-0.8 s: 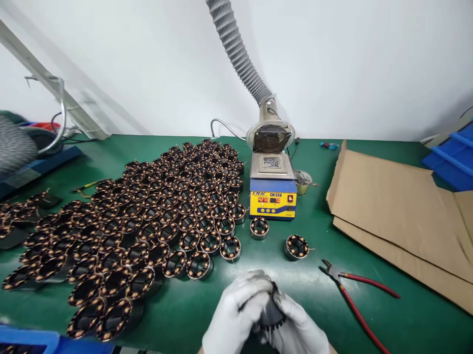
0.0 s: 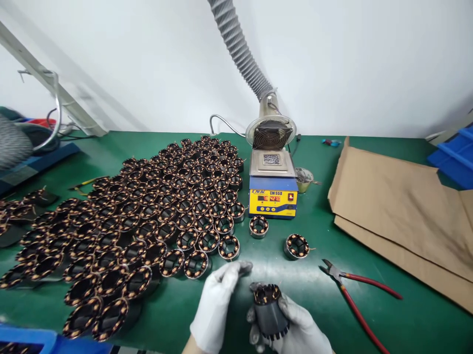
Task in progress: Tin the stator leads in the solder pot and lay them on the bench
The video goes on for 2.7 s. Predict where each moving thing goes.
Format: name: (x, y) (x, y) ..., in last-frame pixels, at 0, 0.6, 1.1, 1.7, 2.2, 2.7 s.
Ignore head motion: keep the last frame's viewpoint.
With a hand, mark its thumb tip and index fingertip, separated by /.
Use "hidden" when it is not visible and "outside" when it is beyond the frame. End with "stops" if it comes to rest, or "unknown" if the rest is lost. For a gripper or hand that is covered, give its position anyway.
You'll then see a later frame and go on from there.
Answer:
black stator with copper windings: (271, 311) (279, 307) (273, 317) (257, 316) (260, 312) (260, 312)
left hand: (249, 266)/(254, 266) (275, 351)/(266, 280) (268, 290)/(267, 285) (236, 271)/(241, 267) (254, 288)/(252, 287) (258, 281)/(251, 281)
right hand: (278, 301)/(256, 295) (289, 287)/(260, 289) (280, 299)/(255, 299) (246, 325)/(257, 305) (248, 323)/(259, 303) (249, 322)/(259, 303)

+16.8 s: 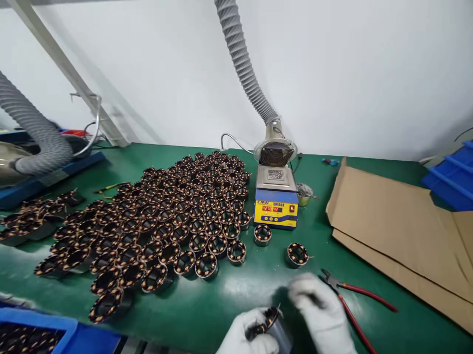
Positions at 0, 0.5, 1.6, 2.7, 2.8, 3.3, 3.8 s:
black stator with copper windings: (271, 330) (271, 314) (267, 311) (267, 320) (264, 310) (259, 317) (260, 318)
left hand: (283, 348)/(281, 342) (275, 340)/(268, 281) (268, 293)/(268, 282) (263, 288)/(262, 286) (248, 278)/(249, 276) (235, 269)/(237, 264) (254, 291)/(247, 294)
right hand: (295, 291)/(294, 296) (279, 305)/(266, 296) (277, 300)/(264, 299) (273, 313)/(259, 302) (261, 326)/(258, 294) (246, 325)/(255, 317) (246, 324)/(254, 314)

